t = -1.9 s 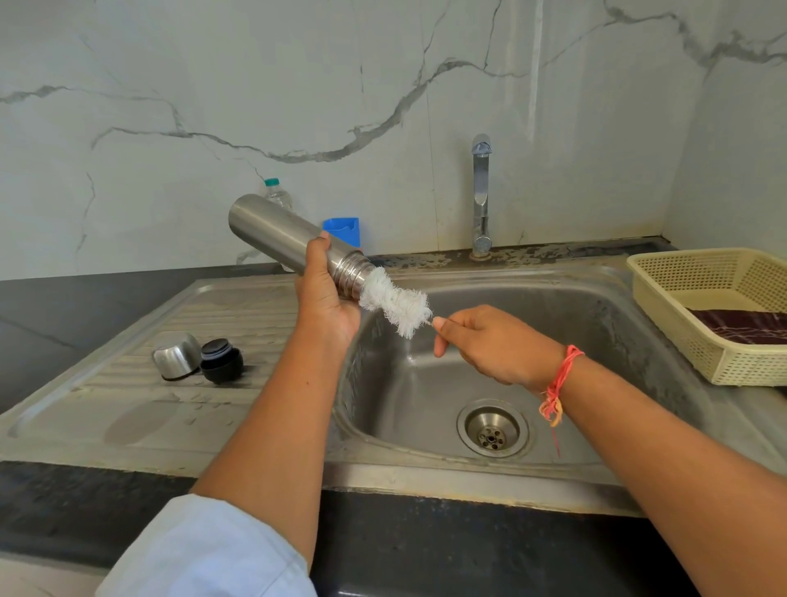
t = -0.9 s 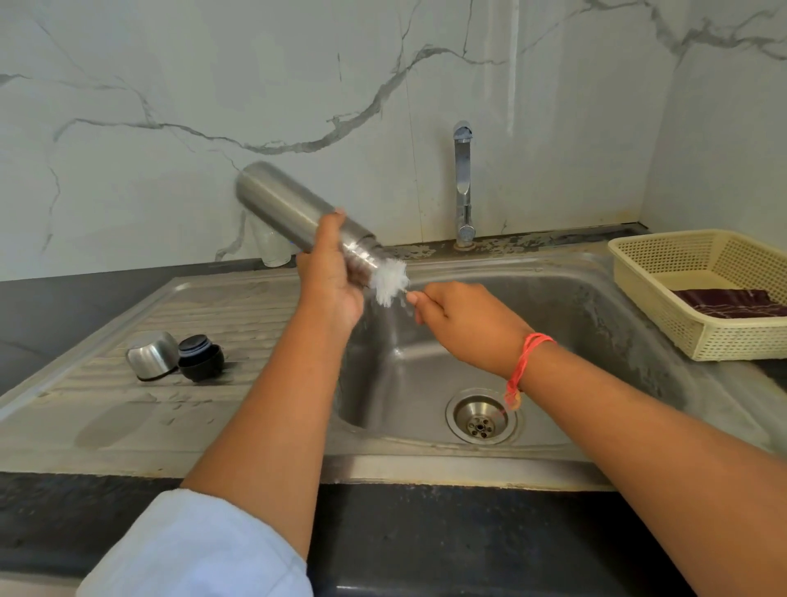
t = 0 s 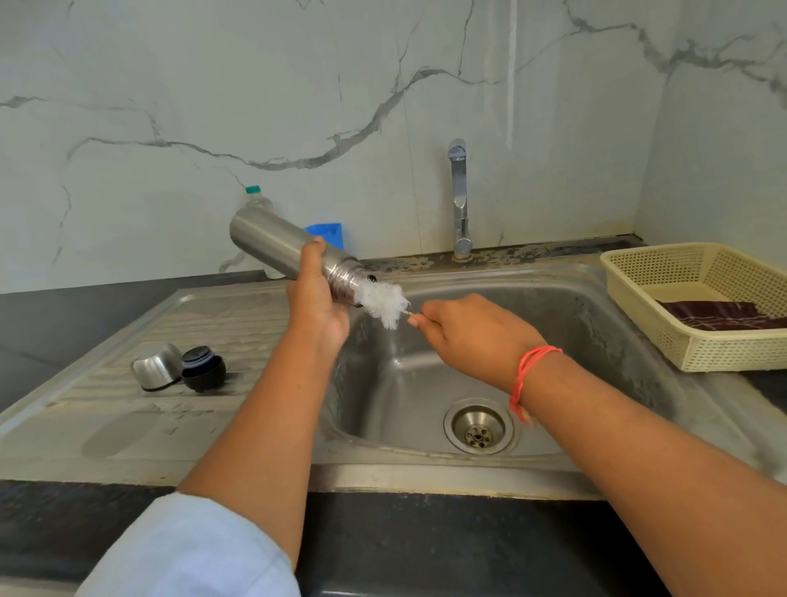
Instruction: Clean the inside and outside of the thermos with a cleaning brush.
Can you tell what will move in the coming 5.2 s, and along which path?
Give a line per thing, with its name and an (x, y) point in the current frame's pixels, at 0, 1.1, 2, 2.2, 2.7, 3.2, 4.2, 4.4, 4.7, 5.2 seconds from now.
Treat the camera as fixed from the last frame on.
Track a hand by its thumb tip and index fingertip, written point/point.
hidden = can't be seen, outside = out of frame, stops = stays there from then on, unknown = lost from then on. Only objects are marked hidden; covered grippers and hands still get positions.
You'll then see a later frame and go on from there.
stainless steel thermos: (299, 255) (324, 237) (291, 251) (291, 245) (272, 259) (254, 274) (282, 247) (284, 247) (288, 240) (331, 247)
blue and white bottle brush: (401, 309) (399, 311) (397, 303) (396, 304) (385, 306) (386, 304) (400, 324) (399, 326) (398, 327) (397, 307)
left hand: (335, 239)/(335, 252) (327, 242)/(345, 238) (307, 239)/(317, 242) (319, 225)/(325, 242) (298, 227)/(304, 250) (274, 234)/(290, 254) (311, 228)/(322, 244) (310, 229)/(327, 244) (307, 226)/(330, 239) (363, 232)/(360, 248)
right hand: (416, 315)/(446, 337) (411, 322)/(406, 337) (417, 307)/(411, 327) (417, 317)/(412, 330) (402, 309)/(419, 330) (408, 305)/(415, 306) (410, 325)/(415, 357) (407, 327)/(409, 359) (406, 328)/(405, 358) (402, 315)/(407, 345)

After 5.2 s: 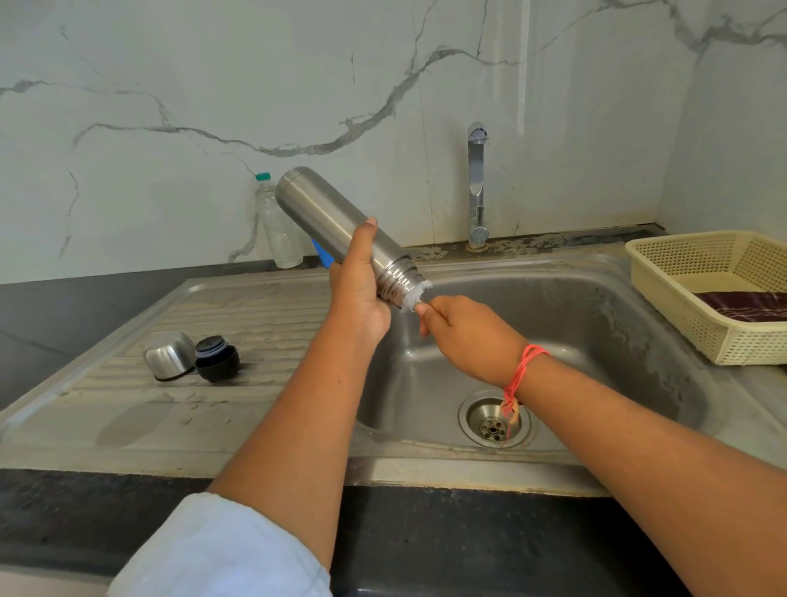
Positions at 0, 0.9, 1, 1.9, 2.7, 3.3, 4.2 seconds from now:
stainless steel thermos: (347, 235) (311, 228) (329, 233) (359, 228) (287, 242) (256, 247) (262, 257)
blue and white bottle brush: (417, 297) (411, 302) (409, 299) (442, 268) (403, 294) (420, 289) (422, 299)
left hand: (381, 220)/(376, 236) (336, 210)/(357, 225) (352, 216)/(370, 231) (355, 233)/(379, 243) (306, 217)/(326, 231) (289, 221)/(303, 230) (275, 226)/(298, 237)
right hand: (422, 305)/(427, 336) (417, 310)/(426, 342) (414, 307)/(424, 338) (463, 272)/(475, 297) (418, 299)/(446, 330) (440, 288)/(457, 314) (438, 301)/(450, 328)

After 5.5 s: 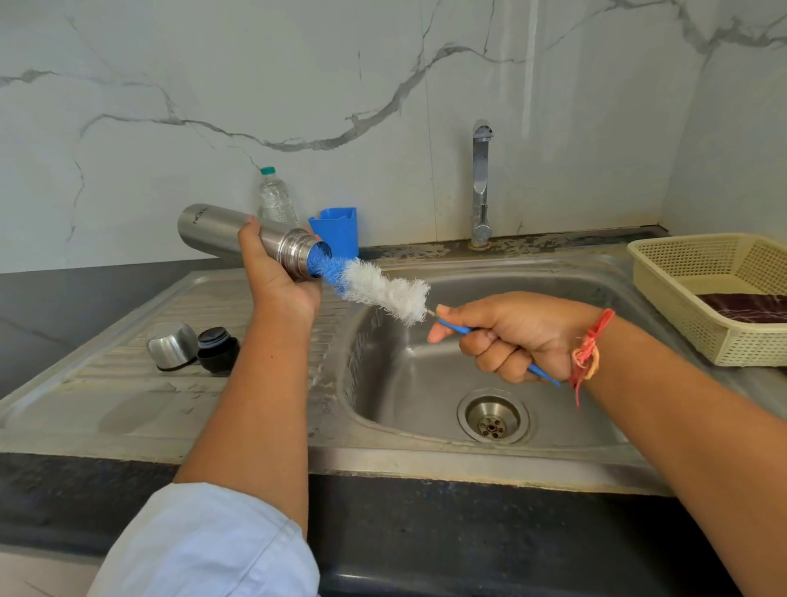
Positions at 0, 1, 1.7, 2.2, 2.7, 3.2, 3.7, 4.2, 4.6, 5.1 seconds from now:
stainless steel thermos: (251, 240) (238, 231) (260, 244) (261, 243) (277, 221) (309, 229) (298, 249) (282, 231) (297, 219) (286, 208)
blue and white bottle brush: (419, 309) (404, 311) (413, 302) (426, 293) (406, 291) (425, 275) (422, 293) (406, 306) (408, 302) (410, 291)
left hand: (271, 214)/(292, 225) (251, 208)/(282, 217) (293, 217)/(302, 234) (281, 215)/(303, 228) (286, 201)/(322, 212) (297, 215)/(331, 241) (297, 201)/(334, 236) (302, 209)/(322, 223) (320, 209)/(339, 221) (307, 196)/(337, 208)
right hand: (440, 312)/(433, 340) (422, 315)/(412, 343) (428, 310)/(459, 336) (444, 296)/(443, 325) (422, 301)/(415, 330) (443, 287)/(468, 317) (439, 297)/(470, 320) (421, 310)/(420, 337) (423, 310)/(419, 339) (424, 297)/(413, 325)

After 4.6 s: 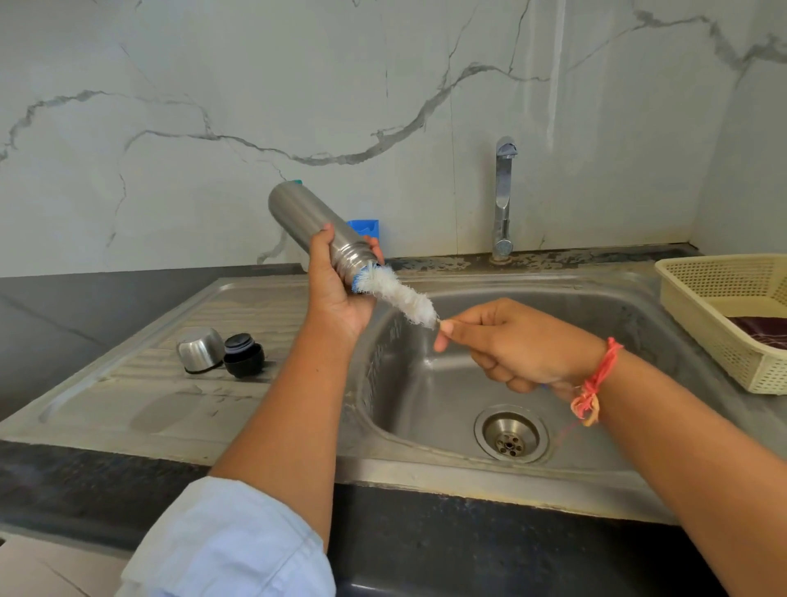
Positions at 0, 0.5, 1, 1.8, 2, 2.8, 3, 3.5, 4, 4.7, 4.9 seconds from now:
stainless steel thermos: (322, 233) (312, 221) (338, 241) (299, 258) (284, 262) (301, 254) (307, 243) (307, 246) (364, 236) (352, 230) (390, 229)
blue and white bottle brush: (428, 316) (431, 305) (449, 291) (445, 291) (438, 303) (432, 306) (432, 304) (417, 304) (431, 300) (424, 289) (465, 279)
left hand: (344, 224)/(362, 235) (333, 211)/(361, 222) (353, 235)/(362, 250) (305, 217)/(331, 235) (287, 227)/(307, 241) (309, 225)/(331, 235) (318, 215)/(338, 229) (311, 221)/(337, 232) (362, 213)/(401, 231) (355, 210)/(397, 223) (385, 216)/(410, 234)
right hand: (443, 324)/(438, 353) (444, 312)/(432, 339) (466, 304)/(480, 325) (469, 295)/(488, 314) (461, 302)/(498, 334) (448, 308)/(476, 342) (447, 303)/(477, 342) (435, 310)/(463, 346) (424, 294)/(424, 329) (425, 292)/(429, 328) (462, 284)/(479, 316)

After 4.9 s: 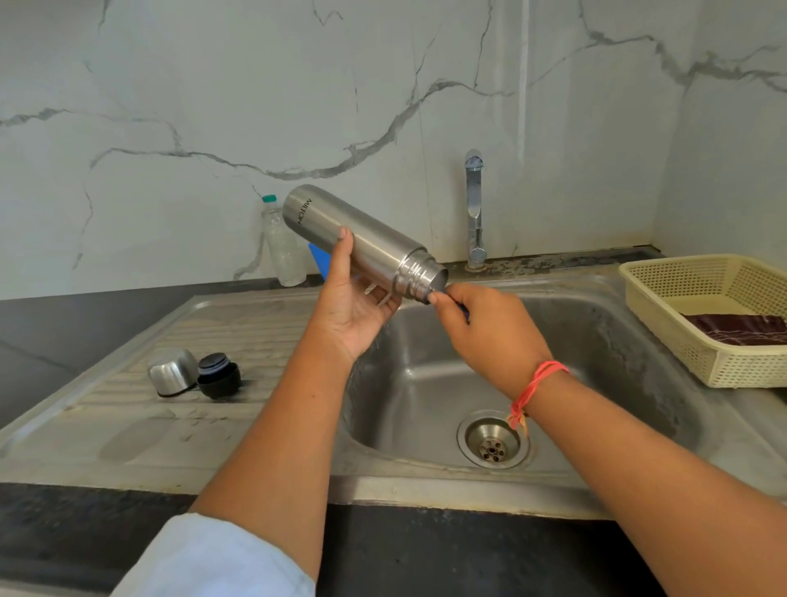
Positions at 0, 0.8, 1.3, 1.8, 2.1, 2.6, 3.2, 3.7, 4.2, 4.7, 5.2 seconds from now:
stainless steel thermos: (363, 243) (347, 276) (301, 254) (312, 259) (343, 256) (324, 272) (282, 270) (328, 262) (309, 267) (297, 258) (355, 247)
blue and white bottle brush: (437, 289) (404, 320) (397, 314) (395, 313) (413, 295) (412, 299) (394, 306) (402, 318) (396, 319) (398, 318) (435, 308)
left hand: (357, 230)/(383, 246) (349, 244)/(372, 264) (306, 231)/(338, 241) (310, 235)/(345, 246) (327, 232)/(354, 256) (323, 229)/(356, 256) (270, 232)/(306, 248) (316, 235)/(353, 250) (301, 237)/(344, 247) (285, 229)/(332, 239) (335, 225)/(371, 243)
right hand: (434, 294)/(452, 325) (399, 323)/(428, 349) (408, 323)/(427, 359) (409, 322)/(425, 355) (428, 303)/(443, 325) (460, 318)/(459, 311) (418, 306)/(445, 334) (409, 335)/(425, 350) (406, 359)/(419, 361) (408, 363)/(424, 362) (428, 331)/(441, 337)

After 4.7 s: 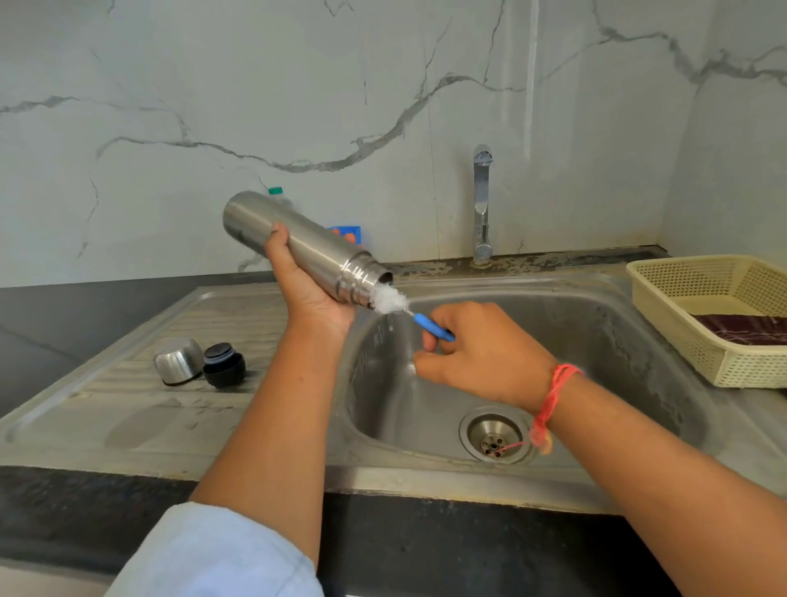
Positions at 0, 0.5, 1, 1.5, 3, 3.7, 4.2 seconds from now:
stainless steel thermos: (305, 249) (364, 239) (337, 265) (323, 259) (268, 277) (273, 235) (287, 211)
blue and white bottle brush: (406, 310) (443, 301) (418, 310) (403, 312) (420, 304) (410, 316) (417, 321)
left hand: (295, 220)/(341, 231) (344, 217)/(379, 236) (335, 223)/(360, 249) (319, 229)/(356, 241) (271, 241)/(279, 262) (284, 213)/(315, 226) (323, 211)/(324, 221)
right hand: (415, 355)/(432, 355) (436, 325)/(448, 331) (423, 313)/(449, 343) (411, 320)/(418, 355) (441, 308)/(459, 323) (420, 342)/(436, 345) (422, 328)/(416, 359)

